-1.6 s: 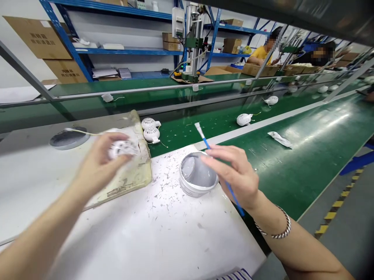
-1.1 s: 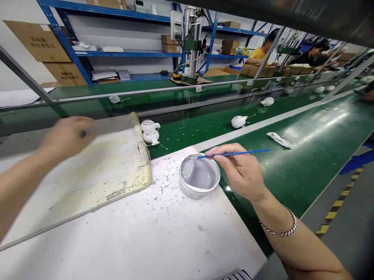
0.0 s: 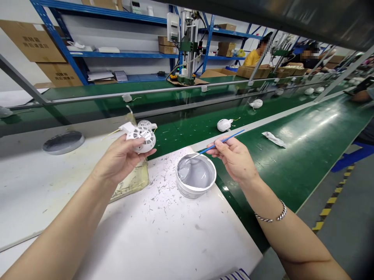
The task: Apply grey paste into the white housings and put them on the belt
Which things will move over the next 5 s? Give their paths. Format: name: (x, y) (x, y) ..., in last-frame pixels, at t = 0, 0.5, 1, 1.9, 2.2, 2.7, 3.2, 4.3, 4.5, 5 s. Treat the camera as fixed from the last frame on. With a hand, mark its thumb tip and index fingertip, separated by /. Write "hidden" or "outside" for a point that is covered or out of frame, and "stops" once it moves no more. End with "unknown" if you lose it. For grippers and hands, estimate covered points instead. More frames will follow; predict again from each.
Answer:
blue-handled paste brush: (214, 146) (222, 141) (215, 143) (205, 148) (213, 162) (258, 169) (208, 180) (248, 148) (232, 149) (218, 154)
round white housing with wire: (141, 140) hidden (155, 162) (163, 186) (155, 183) (155, 181) (168, 193) hidden hidden hidden
round white housing with wire: (145, 125) (145, 125) (145, 125) (145, 125) (145, 125) (145, 125) (145, 125) (145, 125) (149, 126) (140, 115)
left hand: (146, 138)/(143, 133) (149, 148)/(135, 123) (163, 168)/(153, 149) (163, 161)/(167, 167) (161, 165)/(161, 164) (164, 177)/(158, 163) (171, 192)/(168, 173) (115, 130)/(110, 125) (154, 130)/(152, 130) (147, 112)/(142, 107)
right hand: (214, 139)/(215, 143) (225, 134)/(225, 138) (217, 137)/(220, 142) (214, 138)/(212, 145) (209, 160)/(212, 160) (230, 165)/(230, 163) (201, 190)/(190, 196) (229, 149)/(227, 141) (220, 152)/(217, 149) (208, 157)/(204, 158)

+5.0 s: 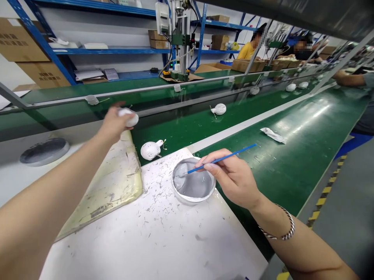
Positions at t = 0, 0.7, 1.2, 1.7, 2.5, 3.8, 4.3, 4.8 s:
blue-handled paste brush: (217, 160) (211, 150) (213, 147) (204, 157) (231, 172) (238, 156) (222, 168) (211, 154)
round white housing with wire: (128, 117) (126, 179) (130, 207) (141, 220) (138, 217) hidden hidden hidden
round white housing with wire: (150, 150) (150, 150) (150, 150) (150, 150) (150, 150) (150, 150) (144, 151) (112, 140)
left hand: (137, 114)/(132, 108) (145, 179)/(132, 147) (139, 162)/(147, 167) (147, 175)/(156, 178) (154, 194)/(153, 176) unknown
right hand: (206, 164)/(202, 166) (215, 140)/(215, 147) (218, 142)/(218, 146) (216, 147)/(215, 153) (230, 170)/(232, 169) (219, 156)/(212, 146) (209, 169)/(198, 169) (209, 151)/(208, 152)

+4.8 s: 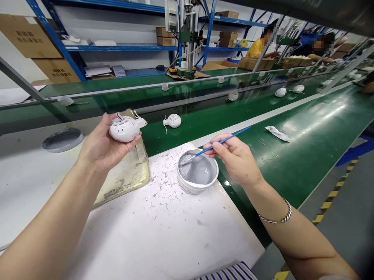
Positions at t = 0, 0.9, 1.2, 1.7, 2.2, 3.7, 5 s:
blue-handled paste brush: (215, 145) (216, 139) (221, 136) (224, 132) (218, 152) (209, 187) (205, 190)
round white housing with wire: (124, 129) (149, 173) (145, 165) (154, 166) (161, 181) (178, 218) (169, 194)
left hand: (114, 113)/(124, 116) (157, 169)/(159, 150) (153, 165)/(153, 142) (165, 166)/(158, 145) (177, 184)/(170, 157) (184, 244)/(194, 198) (172, 187)/(170, 171)
right hand: (213, 142)/(212, 143) (223, 130)/(223, 135) (225, 129)/(226, 136) (228, 124)/(228, 131) (218, 149)/(220, 149) (195, 205)/(187, 204) (200, 199)/(181, 191)

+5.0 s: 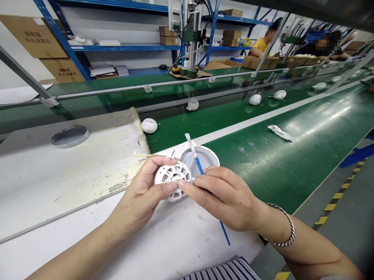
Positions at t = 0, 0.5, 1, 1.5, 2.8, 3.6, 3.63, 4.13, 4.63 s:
blue-handled paste brush: (206, 183) (231, 180) (244, 141) (225, 145) (225, 135) (222, 135) (220, 135) (213, 151) (252, 155)
round white housing with wire: (150, 125) (150, 125) (150, 125) (155, 118) (152, 145) (158, 162) (159, 163) (162, 167) (162, 166)
right hand: (201, 191)/(183, 183) (218, 166)/(205, 161) (225, 143)/(218, 139) (215, 146)/(209, 148) (221, 131)/(220, 134) (228, 128)/(226, 132) (227, 128)/(225, 132) (207, 151)/(210, 150) (238, 154)/(237, 151)

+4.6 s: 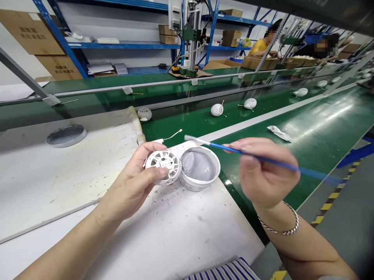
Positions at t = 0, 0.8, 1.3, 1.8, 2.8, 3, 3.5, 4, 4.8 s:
blue-handled paste brush: (257, 157) (225, 161) (257, 143) (244, 140) (217, 138) (221, 138) (220, 137) (218, 154) (208, 185)
round white housing with wire: (144, 114) (144, 114) (144, 114) (150, 103) (141, 147) (147, 152) (157, 166) (163, 175) (166, 179)
right hand: (242, 156)/(242, 152) (211, 158)/(204, 156) (237, 139)/(239, 124) (226, 143)/(220, 137) (219, 132)/(218, 136) (223, 130)/(221, 135) (226, 130)/(225, 134) (219, 151)/(221, 150) (205, 184)/(188, 190)

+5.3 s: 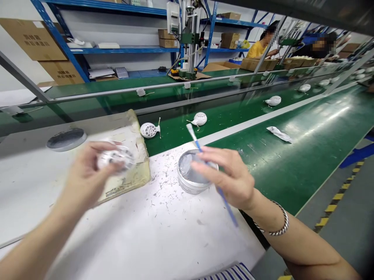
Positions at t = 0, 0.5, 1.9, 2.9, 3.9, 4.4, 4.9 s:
blue-handled paste brush: (210, 171) (243, 139) (226, 136) (204, 154) (259, 156) (250, 147) (243, 140)
round white housing with wire: (148, 130) (148, 130) (142, 151) (163, 179) (154, 173) (8, 118) hidden
right hand: (206, 170)/(190, 166) (229, 141)/(223, 133) (225, 131)/(224, 133) (211, 147)/(213, 151) (247, 152)/(255, 151) unknown

